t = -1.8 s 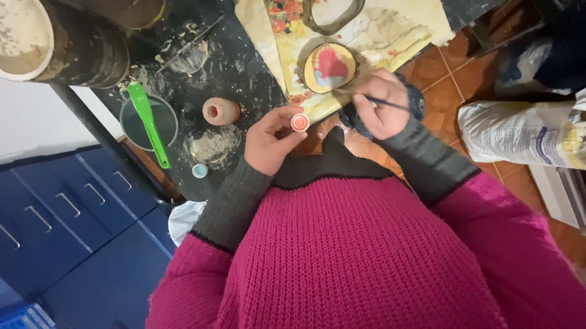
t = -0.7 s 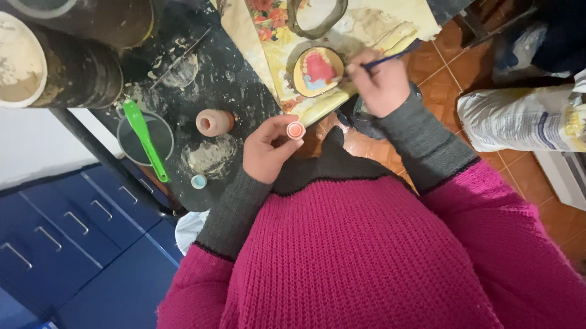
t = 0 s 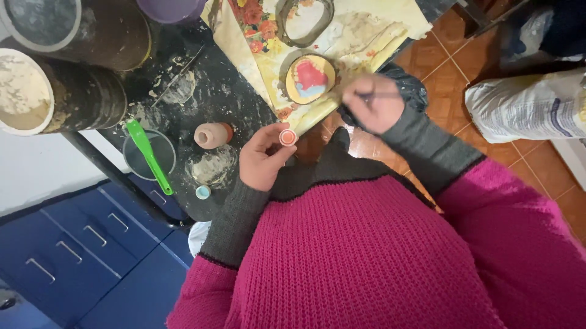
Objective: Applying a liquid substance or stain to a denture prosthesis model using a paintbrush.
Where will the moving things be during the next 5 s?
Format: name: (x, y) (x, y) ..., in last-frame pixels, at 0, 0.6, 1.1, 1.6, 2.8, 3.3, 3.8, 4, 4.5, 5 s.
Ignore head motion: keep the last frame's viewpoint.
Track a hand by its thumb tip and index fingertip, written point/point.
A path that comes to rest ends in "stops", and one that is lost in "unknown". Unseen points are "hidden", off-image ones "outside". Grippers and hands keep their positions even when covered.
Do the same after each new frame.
blue-handled paintbrush: (368, 95) (368, 43) (369, 83) (340, 145) (328, 15) (356, 107) (314, 23) (329, 22) (176, 328) outside
small white cap with orange liquid: (287, 138) (283, 137) (280, 134) (293, 122) (248, 143) (244, 145) stops
brass dental flask ring: (304, 20) (304, 20) (304, 20) (304, 20) (304, 20) (304, 20) (297, 22) (304, 31) (187, 311) outside
left hand: (293, 149)/(287, 128) (290, 148)/(281, 128) (287, 143)/(278, 124) (297, 132)/(292, 111) (257, 152)/(244, 135) (252, 152)/(239, 138) (265, 170)/(242, 154) (277, 182)/(259, 166) outside/(141, 315) outside
right hand: (343, 101)/(346, 101) (348, 49)/(345, 48) (353, 75)/(352, 76) (319, 142)/(314, 139) (311, 28)/(313, 35) (342, 95)/(338, 90) (310, 47)/(289, 4) (311, 70)/(298, 13) outside outside

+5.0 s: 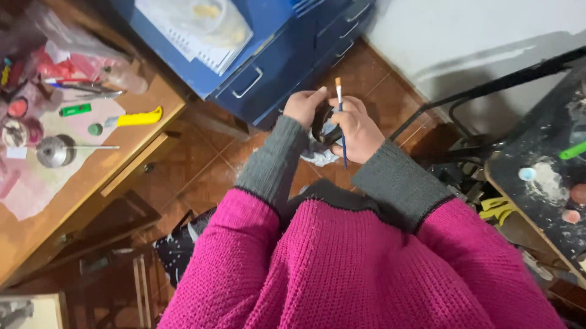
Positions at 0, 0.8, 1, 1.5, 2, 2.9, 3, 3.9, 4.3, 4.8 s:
blue-handled paintbrush: (342, 123) (381, 108) (408, 102) (417, 93) (373, 100) (373, 102) (375, 102) (403, 133) (489, 188) (578, 218)
brass dental flask ring: (327, 123) (357, 110) (372, 104) (389, 100) (350, 104) (332, 96) (337, 97) (330, 88) (315, 112) (473, 126)
left hand: (323, 89)/(329, 97) (344, 102)/(345, 112) (374, 135)/(372, 121) (349, 103)/(349, 101) (340, 106)/(335, 110) (306, 75)/(341, 65) (320, 75)/(351, 66) (299, 52)/(341, 51) (322, 79)/(329, 102) (504, 98)/(493, 116)
right hand: (333, 147)/(335, 121) (354, 123)/(371, 99) (392, 89)/(382, 86) (416, 78)/(393, 87) (350, 104)/(370, 91) (350, 118)/(367, 93) (350, 122)/(369, 96) (392, 125)/(394, 123) (470, 177)/(469, 168) (574, 207)/(570, 200)

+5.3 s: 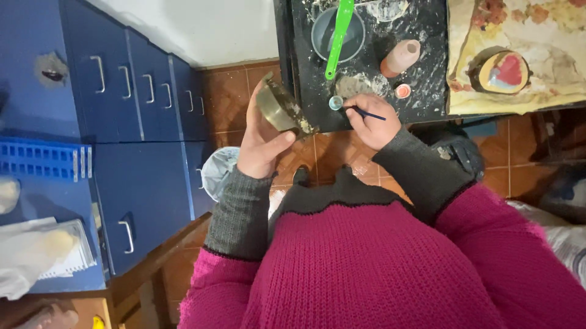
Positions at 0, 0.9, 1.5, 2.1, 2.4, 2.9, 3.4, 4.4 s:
blue-handled paintbrush: (361, 111) (353, 145) (381, 177) (406, 172) (412, 166) (380, 138) (379, 107) (364, 106)
brass dental flask ring: (282, 108) (303, 103) (323, 113) (330, 119) (329, 118) (346, 125) (289, 116) (292, 110)
left hand: (293, 137)/(263, 81) (306, 144)/(297, 66) (329, 147)/(321, 78) (338, 147)/(328, 98) (340, 140)/(325, 96) (322, 130)/(340, 104) (274, 118)/(289, 89) (284, 124)/(290, 81)
right hand: (349, 112)/(348, 106) (336, 136)/(335, 124) (356, 159)/(355, 159) (382, 151)/(379, 146) (399, 151)/(390, 150) (357, 152)/(362, 116) (362, 106)/(361, 96) (350, 104)/(352, 103)

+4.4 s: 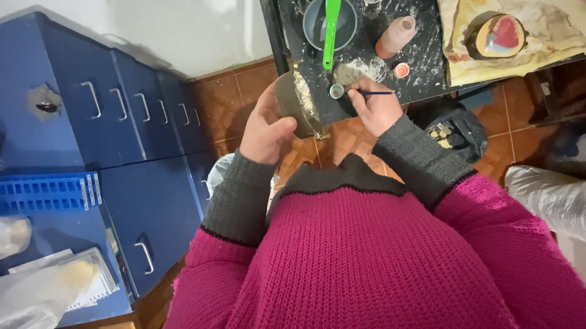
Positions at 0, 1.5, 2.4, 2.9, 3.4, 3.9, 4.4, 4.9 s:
blue-handled paintbrush: (366, 92) (399, 127) (397, 152) (394, 143) (362, 99) (391, 97) (378, 137) (374, 150)
brass dental flask ring: (299, 105) (327, 108) (335, 103) (325, 99) (297, 105) (301, 100) (319, 101) (320, 110)
left hand: (293, 121)/(291, 77) (308, 111)/(328, 86) (332, 150)/(324, 62) (325, 144)/(310, 60) (308, 143)/(283, 73) (309, 140)/(287, 71) (319, 143)/(305, 68) (328, 151)/(311, 76)
right hand: (352, 92)/(354, 91) (378, 116)/(374, 108) (367, 136)/(365, 128) (374, 134)/(372, 130) (350, 98)/(350, 95) (375, 91)/(368, 90) (358, 125)/(361, 126) (349, 136)/(350, 134)

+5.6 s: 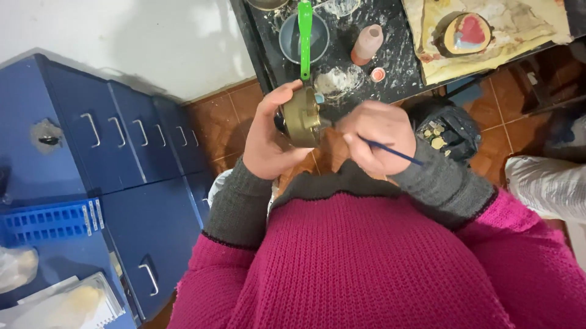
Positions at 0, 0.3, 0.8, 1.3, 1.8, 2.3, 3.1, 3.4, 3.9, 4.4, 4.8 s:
blue-handled paintbrush: (371, 143) (385, 129) (363, 121) (367, 98) (342, 99) (359, 125) (370, 138) (379, 129) (379, 126) (368, 139) (371, 154)
brass dental flask ring: (301, 117) (305, 116) (327, 123) (291, 118) (290, 118) (298, 118) (303, 120) (301, 120) (301, 118) (306, 118) (307, 121)
left hand: (313, 148)/(290, 95) (315, 145)/(293, 96) (314, 136)/(322, 117) (283, 138)/(286, 95) (273, 125)/(288, 99) (277, 115)/(303, 102) (279, 118)/(305, 105) (280, 117)/(304, 101) (281, 118)/(302, 97) (301, 144)/(300, 83) (306, 155)/(298, 83)
right hand: (347, 134)/(345, 134) (361, 118)/(356, 117) (348, 143)/(336, 106) (349, 96)/(342, 79) (330, 101)/(330, 96) (338, 121)/(335, 120) (338, 134)/(348, 140) (353, 119)/(348, 116) (353, 118)/(351, 109) (347, 132)/(344, 124) (342, 144)/(339, 135)

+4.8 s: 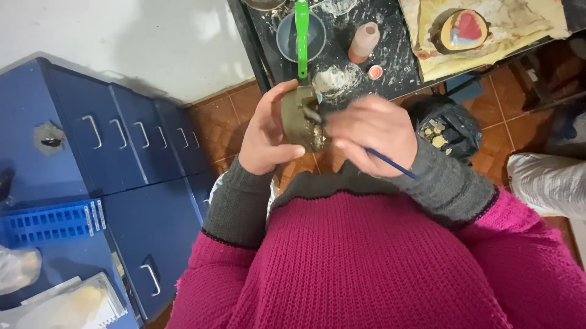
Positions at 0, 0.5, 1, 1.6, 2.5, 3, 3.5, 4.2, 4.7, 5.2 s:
blue-handled paintbrush: (364, 148) (374, 148) (363, 158) (512, 196) outside outside outside outside outside outside
brass dental flask ring: (302, 119) (298, 124) (305, 127) (489, 34) (469, 36) (468, 32) outside outside hidden hidden
pink denture model in yellow plaster base: (464, 30) (464, 30) (464, 30) (464, 30) (464, 30) (470, 31) outside outside hidden hidden
left hand: (302, 152)/(293, 82) (302, 160)/(285, 105) (318, 147)/(295, 120) (471, 59)/(506, 3) (457, 58)/(475, 14) (456, 55)/(483, 10) (548, 2)/outside outside outside outside
right hand: (336, 139)/(333, 131) (348, 137)/(347, 127) (336, 151)/(335, 141) (501, 186)/(495, 182) outside outside outside outside outside outside

